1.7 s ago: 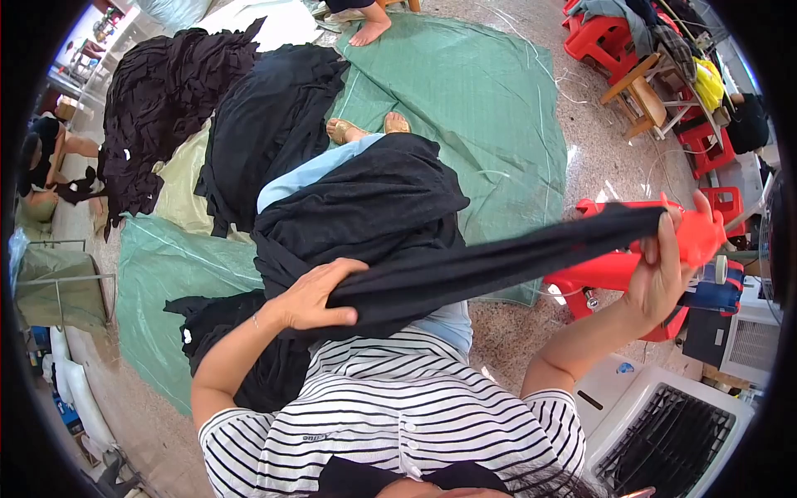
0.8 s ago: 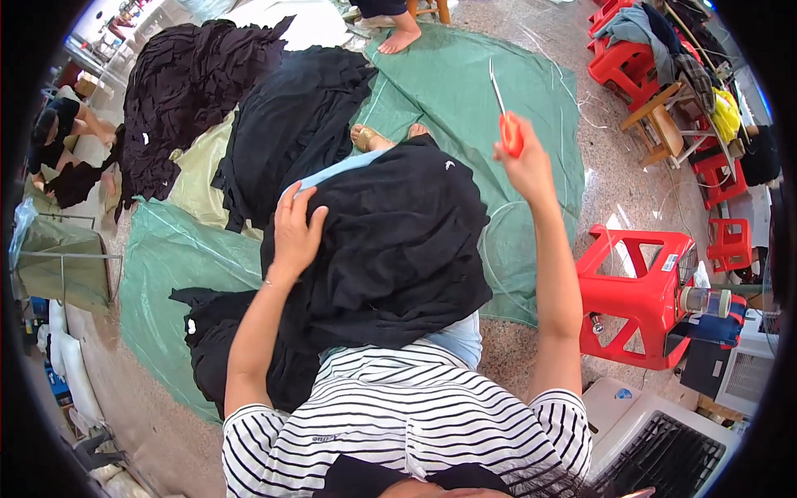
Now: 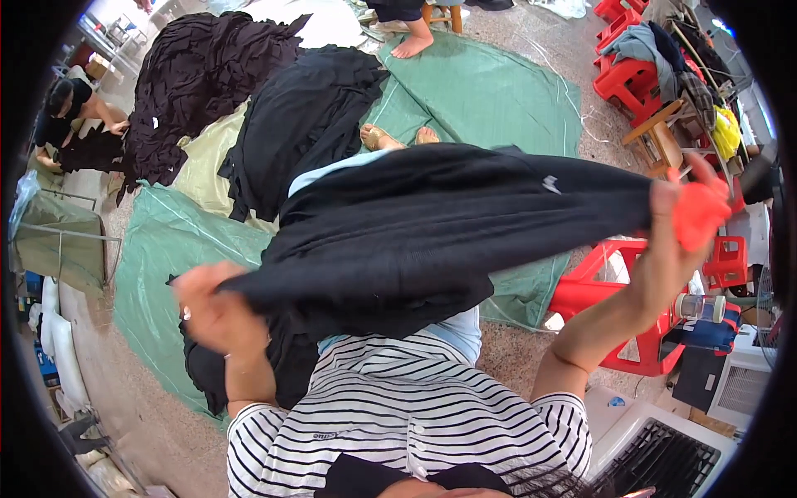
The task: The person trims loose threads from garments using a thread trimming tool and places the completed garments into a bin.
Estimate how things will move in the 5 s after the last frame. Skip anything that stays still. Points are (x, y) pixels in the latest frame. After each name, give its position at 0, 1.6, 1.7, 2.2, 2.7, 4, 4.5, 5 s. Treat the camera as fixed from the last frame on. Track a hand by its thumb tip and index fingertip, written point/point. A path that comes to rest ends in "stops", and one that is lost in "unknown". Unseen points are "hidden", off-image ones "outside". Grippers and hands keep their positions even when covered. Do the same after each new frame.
orange-handled thread trimmer: (699, 212) (496, 264) (495, 264) (508, 230) (497, 217) (542, 266) (565, 271) (589, 211)
black buttoned garment: (417, 237) (379, 256) (379, 256) (390, 250) (389, 250) (400, 252) (399, 206) (147, 286)
left hand: (217, 284)/(211, 271) (430, 217)/(429, 213) (429, 217)/(428, 212) (437, 184)/(435, 172) (438, 183)/(433, 170) (468, 213)/(463, 210) (404, 129)/(401, 130) unknown
right hand: (664, 175)/(692, 162) (493, 277)/(519, 273) (493, 277)/(519, 273) (500, 242)/(528, 243) (489, 228)/(521, 230) (532, 272)/(547, 274) (558, 274)/(567, 268) (575, 208)/(583, 210)

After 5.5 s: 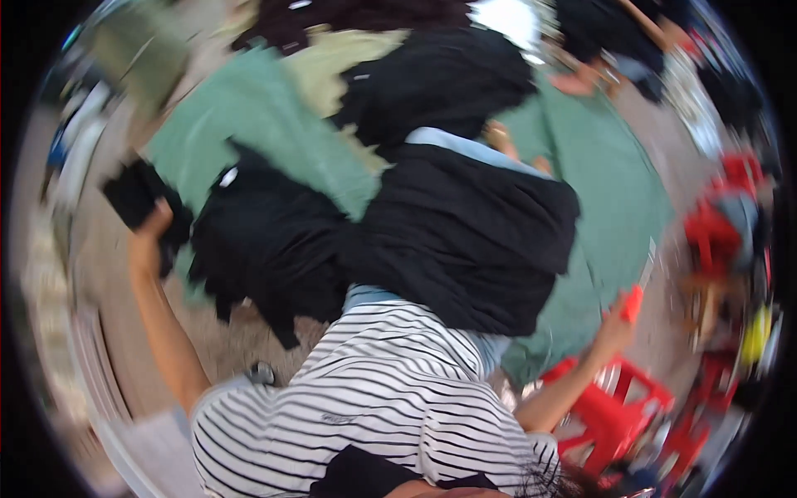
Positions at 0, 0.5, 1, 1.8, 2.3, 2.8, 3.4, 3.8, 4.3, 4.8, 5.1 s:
orange-handled thread trimmer: (634, 299) (582, 293) (633, 248) (629, 293) (579, 333) (550, 356) (527, 369) (519, 370) (538, 377) (532, 368) (547, 374)
black buttoned garment: (467, 237) (504, 242) (523, 237) (496, 250) (496, 242) (504, 253) (500, 245) (498, 239) (508, 238) (510, 234) (512, 241)
left hand: (159, 216)/(156, 202) (485, 199)/(493, 163) (458, 226)/(463, 194) (380, 262)/(401, 252) (513, 300)/(528, 286) (524, 273)/(530, 269) (509, 289)/(518, 286) (505, 287)/(511, 282) (536, 295)/(541, 296) (529, 279)/(530, 278) (540, 289)/(545, 286)
right hand: (621, 293)/(629, 291) (573, 286)/(577, 285) (614, 245)/(629, 234) (605, 295)/(630, 280) (567, 330)/(596, 320) (535, 356)/(568, 343) (517, 369)/(534, 365) (508, 370)/(519, 382) (529, 374)/(537, 386) (524, 367)/(531, 377) (539, 369)/(543, 383)

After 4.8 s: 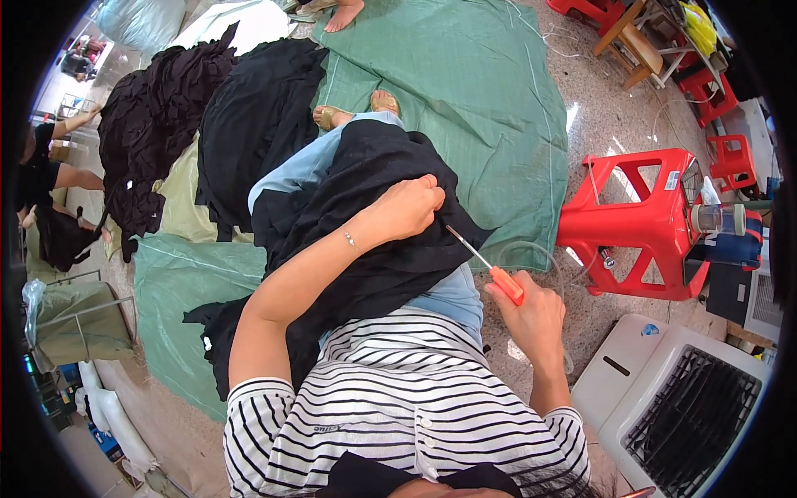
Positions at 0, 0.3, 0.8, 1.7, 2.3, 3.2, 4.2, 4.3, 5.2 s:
orange-handled thread trimmer: (502, 280) (523, 270) (545, 260) (487, 300) (569, 257) (552, 128) (469, 168) (469, 171) (476, 229)
black buttoned garment: (367, 199) (378, 200) (369, 202) (373, 243) (354, 184) (147, 405) hidden hidden hidden
black buttoned garment: hidden hidden hidden hidden hidden (386, 201) (389, 238) (389, 239) (381, 243)
left hand: (428, 209)/(429, 207) (448, 204)/(451, 197) (448, 263)/(431, 243) (441, 205)/(428, 209) (273, 112)/(305, 101) unknown
right hand: (490, 288)/(511, 286) (509, 275)/(530, 280) (529, 264)/(544, 265) (476, 307)/(502, 307) (556, 256)/(564, 262) (528, 134)/(542, 128) (458, 180)/(469, 156) (454, 183)/(466, 154) (463, 234)/(478, 226)

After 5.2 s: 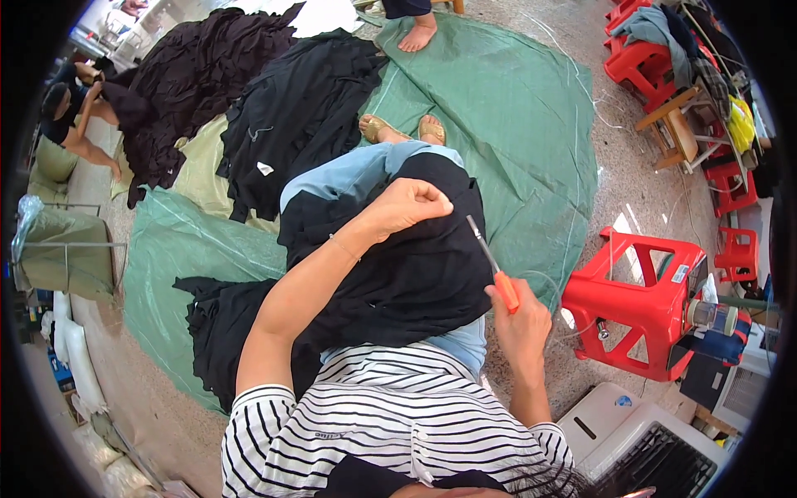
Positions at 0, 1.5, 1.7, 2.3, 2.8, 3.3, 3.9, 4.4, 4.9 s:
orange-handled thread trimmer: (503, 285) (511, 280) (520, 280) (554, 285) (507, 305) (495, 331) (511, 338) (497, 352) (497, 323)
black buttoned garment: (398, 268) (398, 273) (398, 266) (414, 266) (386, 251) stops
left hand: (451, 205)/(448, 203) (391, 289)/(393, 263) (408, 294)/(415, 261) (510, 174)/(512, 172) (428, 285)/(429, 272) (431, 271)/(427, 261) (427, 294)/(428, 280) (429, 294)/(426, 286) (433, 293)/(430, 283)
right hand: (491, 288)/(505, 282) (493, 282)/(507, 274) (505, 281)/(516, 276) (540, 281)/(551, 278) (498, 313)/(514, 310) (482, 336)/(503, 336) (492, 343)/(512, 339) (484, 358)/(509, 360) (481, 330)/(501, 328)

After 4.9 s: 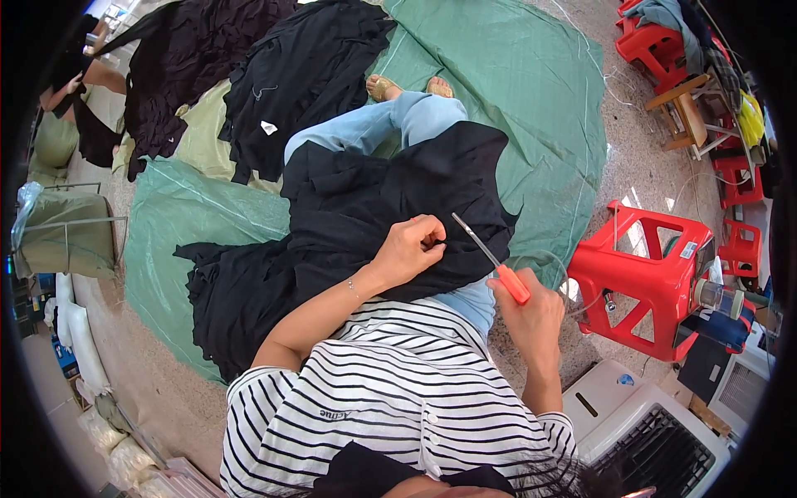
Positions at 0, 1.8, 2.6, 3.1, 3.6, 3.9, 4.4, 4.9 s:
orange-handled thread trimmer: (508, 279) (571, 202) (496, 177) (604, 176) (580, 66) (518, 153) (492, 250) (472, 241)
black buttoned garment: (392, 212) (178, 402) hidden hidden hidden hidden hidden hidden
black buttoned garment: hidden (401, 216) (431, 252) (415, 246) (389, 226) (387, 223) (398, 226) (392, 231)
left hand: (442, 247)/(438, 237) (189, 360)/(185, 349) (361, 301)/(354, 274) (328, 322)/(312, 278) (260, 249)/(261, 242) (271, 250)/(255, 230) (413, 174)/(421, 164) (411, 173)/(411, 167)
right hand: (492, 285)/(512, 285) (557, 204)/(565, 201) (488, 160)/(484, 162) (581, 178)/(596, 156) (563, 80)/(576, 63) (497, 162)/(517, 128) (477, 259)/(498, 226) (460, 248)/(484, 250)

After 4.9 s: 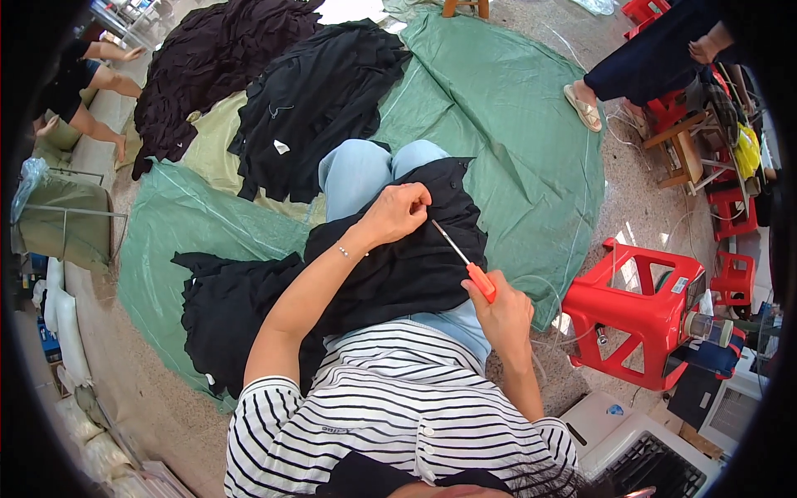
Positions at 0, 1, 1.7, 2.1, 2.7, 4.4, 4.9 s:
orange-handled thread trimmer: (478, 278) (493, 252) (485, 304) (484, 295) (507, 313) (565, 198) (544, 224)
black buttoned garment: (398, 261) (403, 254) (394, 258) (394, 257) (396, 254) (149, 341) hidden
left hand: (423, 208)/(424, 203) (438, 181)/(441, 177) (443, 219)/(438, 213) (443, 219)/(436, 213) (459, 228)/(457, 229) unknown
right hand: (467, 284)/(489, 286) (481, 257)/(500, 263) (475, 310)/(492, 309) (473, 301)/(494, 306) (497, 317)/(513, 323) (549, 195)/(562, 188) (532, 227)/(544, 227)

